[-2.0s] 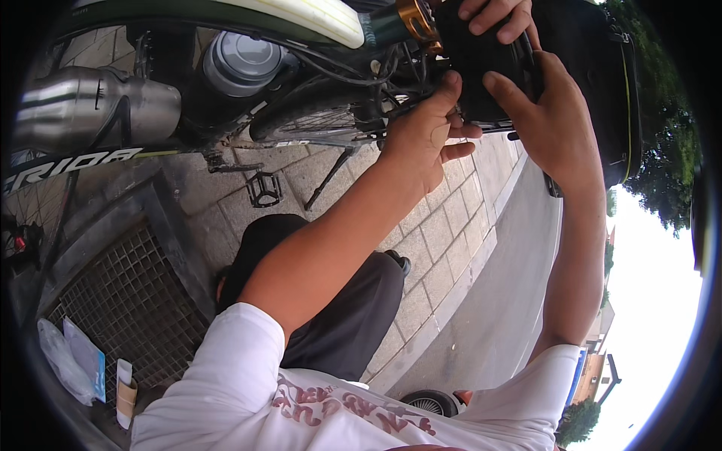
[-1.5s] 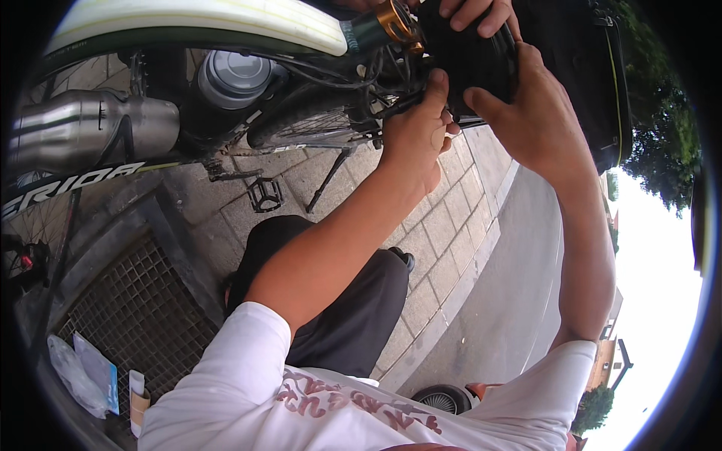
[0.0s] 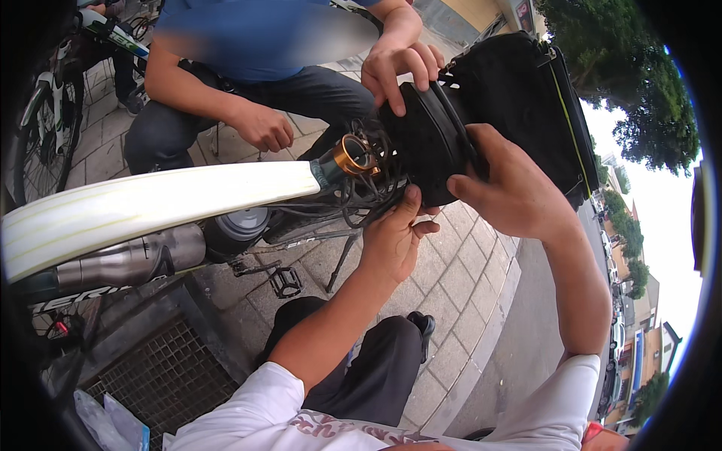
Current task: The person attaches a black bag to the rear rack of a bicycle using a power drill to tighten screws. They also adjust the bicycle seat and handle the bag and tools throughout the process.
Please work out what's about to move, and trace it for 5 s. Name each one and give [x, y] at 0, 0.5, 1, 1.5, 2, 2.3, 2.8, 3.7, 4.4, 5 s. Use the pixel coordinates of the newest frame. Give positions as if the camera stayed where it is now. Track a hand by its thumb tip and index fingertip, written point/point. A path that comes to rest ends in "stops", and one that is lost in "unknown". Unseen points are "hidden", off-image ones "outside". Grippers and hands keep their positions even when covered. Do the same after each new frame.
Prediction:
black plastic box end cover: [422, 147] [419, 148] [421, 147] [421, 141] [432, 160] [442, 190] [440, 181] [424, 162] [435, 193] [432, 133]
right hand: [460, 182]/[471, 148] [462, 181]/[471, 150] [454, 166]/[474, 151] [446, 160]/[464, 141] [451, 166]/[468, 148] [463, 166]/[468, 150] [460, 165]/[478, 161] [452, 162]/[467, 137] [458, 167]/[467, 148] [457, 158]/[465, 150]

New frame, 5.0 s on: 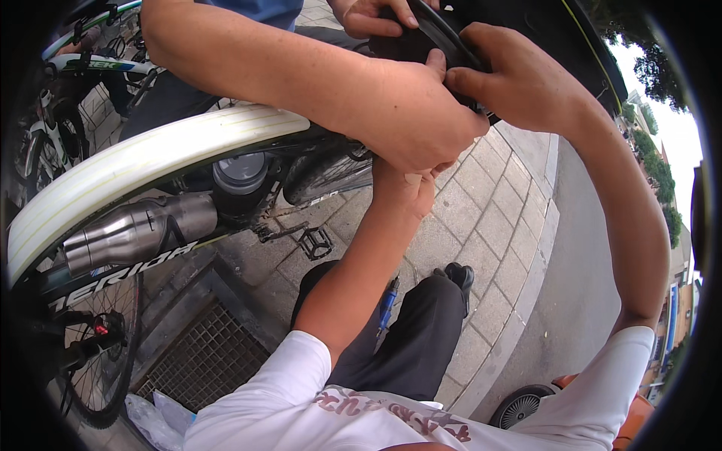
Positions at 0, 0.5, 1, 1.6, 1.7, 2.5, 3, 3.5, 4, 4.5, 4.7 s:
blue cordless power screwdriver: [388, 303] [388, 303] [388, 303] [388, 303] [388, 303] [403, 318] [417, 348] [430, 342] [472, 269] [428, 273] [375, 283]
black plastic box end cover: [417, 54] [448, 93] [471, 127] hidden hidden hidden hidden hidden [505, 78] stops
left hand: [416, 108]/[421, 101] [373, 89]/[390, 100] [388, 104]/[397, 107] [372, 161]/[390, 179] [368, 167]/[395, 185] [331, 246]/[327, 243] [314, 224]/[305, 221] [318, 230]/[312, 224] [391, 217]/[387, 214] [466, 159]/[470, 138] [474, 180]/[473, 168]
right hand: [447, 71]/[458, 65] [500, 148]/[502, 140] [493, 165]/[496, 152] [399, 302]/[402, 301] [387, 301]/[390, 302] [394, 321]/[398, 324] [423, 358]/[424, 363] [437, 336]/[436, 340] [485, 261]/[476, 258] [427, 253]/[419, 257] [383, 264]/[389, 268]

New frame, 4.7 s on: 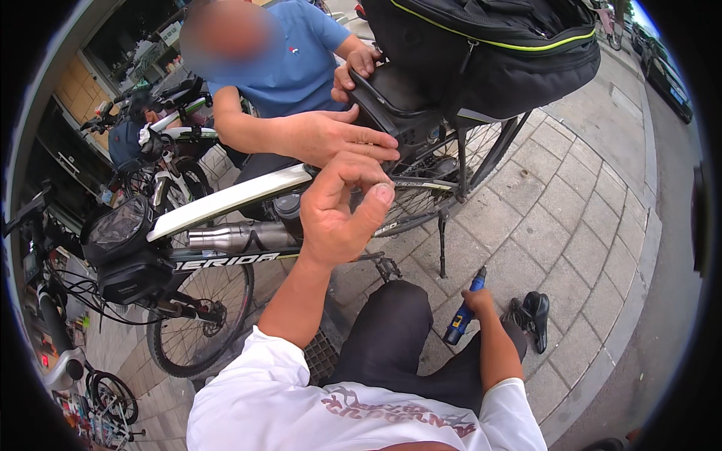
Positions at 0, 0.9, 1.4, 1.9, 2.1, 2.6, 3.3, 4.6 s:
blue cordless power screwdriver: [465, 310] hidden hidden [428, 302] stops
black plastic box end cover: [370, 113] [370, 113] [370, 113] [385, 125] [382, 128] [378, 126] [366, 136] [379, 149]
left hand: [392, 191]/[387, 183] [345, 392]/[378, 377] [334, 410]/[374, 389] [383, 113]/[376, 111] [384, 132]/[371, 135] [390, 136]/[376, 133] [379, 130]/[375, 137] [375, 107]/[368, 96]
right hand: [477, 293]/[485, 298] [467, 283]/[474, 283] [446, 200]/[448, 200] [411, 165]/[420, 164] [408, 165]/[418, 165] [401, 169]/[410, 167] [411, 143]/[441, 150] [414, 115]/[413, 83]

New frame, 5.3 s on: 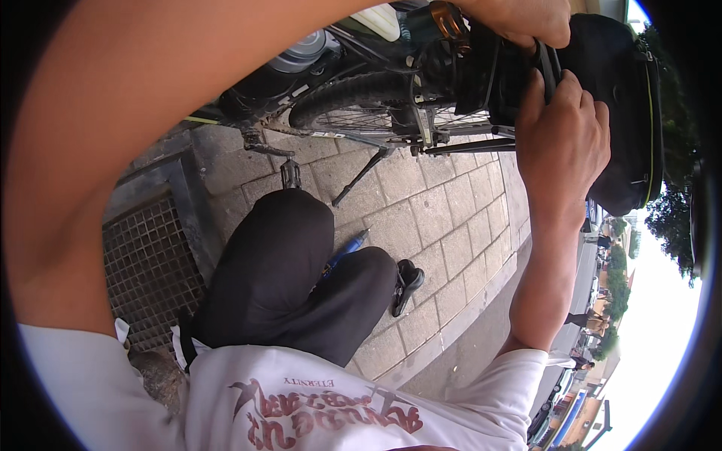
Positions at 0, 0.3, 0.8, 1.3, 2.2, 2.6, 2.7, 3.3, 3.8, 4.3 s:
black plastic box end cover: [475, 73] [474, 70] [461, 78] [463, 81] [462, 71] [468, 67] [464, 69] [479, 69] [480, 75] [489, 91]
left hand: [527, 37]/[526, 26] [512, 27]/[519, 18] [466, 44]/[473, 40] [443, 42]/[445, 39] [432, 32]/[437, 29] [440, 33]/[444, 30] [440, 34]/[447, 31] [532, 24]/[530, 14] [522, 35]/[533, 26] [529, 38]/[531, 28]
right hand: [541, 78]/[563, 85] [540, 81]/[564, 82] [536, 82]/[564, 74] [537, 84]/[561, 88] [541, 73]/[561, 51] [533, 67]/[558, 65] [535, 63]/[557, 69] [533, 61]/[557, 77] [536, 63]/[558, 72] [541, 78]/[555, 76]

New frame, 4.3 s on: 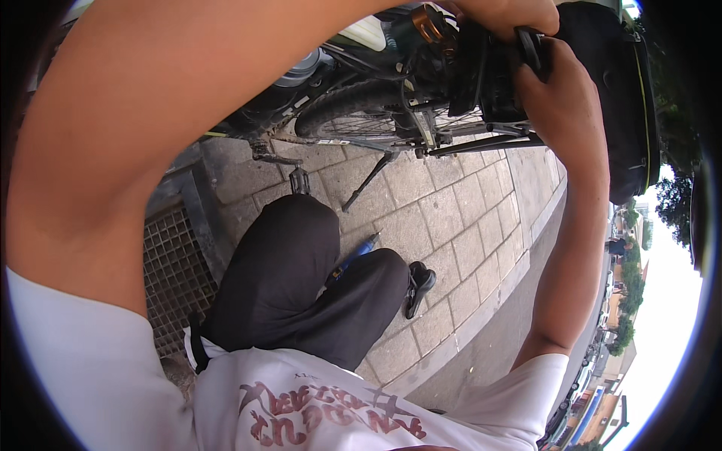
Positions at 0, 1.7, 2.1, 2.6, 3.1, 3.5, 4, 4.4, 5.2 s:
black plastic box end cover: [467, 70] [455, 49] [455, 38] [477, 41] [483, 35] [485, 28] [489, 32] [485, 27] [492, 29]
left hand: [503, 10]/[504, 0] [497, 14]/[507, 9] [430, 55]/[432, 16] [459, 74]/[437, 29] [469, 79]/[459, 37] [463, 90]/[453, 28] [473, 88]/[465, 29] [468, 92]/[466, 30] [475, 93]/[473, 33]
right hand: [521, 50]/[536, 47] [463, 141]/[468, 85] [453, 125]/[475, 87] [484, 97]/[486, 104] [492, 95]/[511, 110] [496, 89]/[507, 113] [510, 87]/[545, 87] [508, 77]/[536, 82] [514, 81]/[538, 82]

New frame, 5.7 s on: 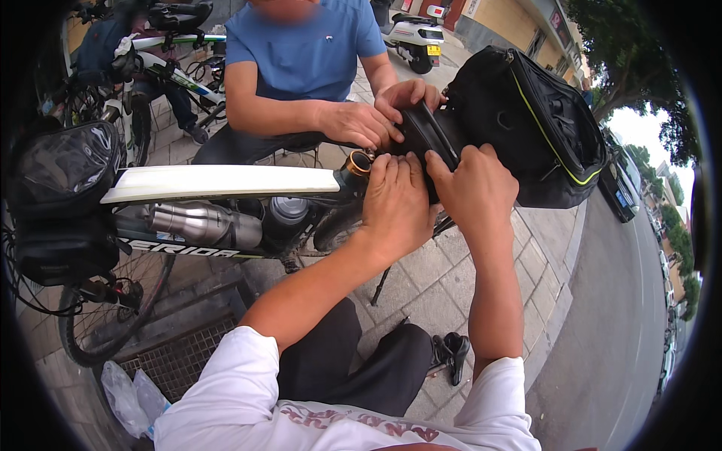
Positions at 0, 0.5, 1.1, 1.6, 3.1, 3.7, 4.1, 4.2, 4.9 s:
black plastic box end cover: [419, 144] [423, 151] [430, 169] [431, 162] [416, 161] [419, 154] stops
left hand: [436, 205]/[415, 156] [438, 204]/[423, 156] [434, 212]/[426, 182] [433, 216]/[425, 186] [425, 185]/[422, 189] [430, 181]/[428, 184] [434, 185]/[428, 182] [433, 185]/[428, 182] [442, 184]/[434, 177]
right hand: [434, 155]/[465, 173] [432, 153]/[462, 168] [434, 158]/[465, 169] [441, 173]/[464, 171] [443, 174]/[453, 170] [442, 172]/[454, 170] [435, 169]/[455, 170] [435, 169]/[454, 170] [421, 154]/[414, 141]

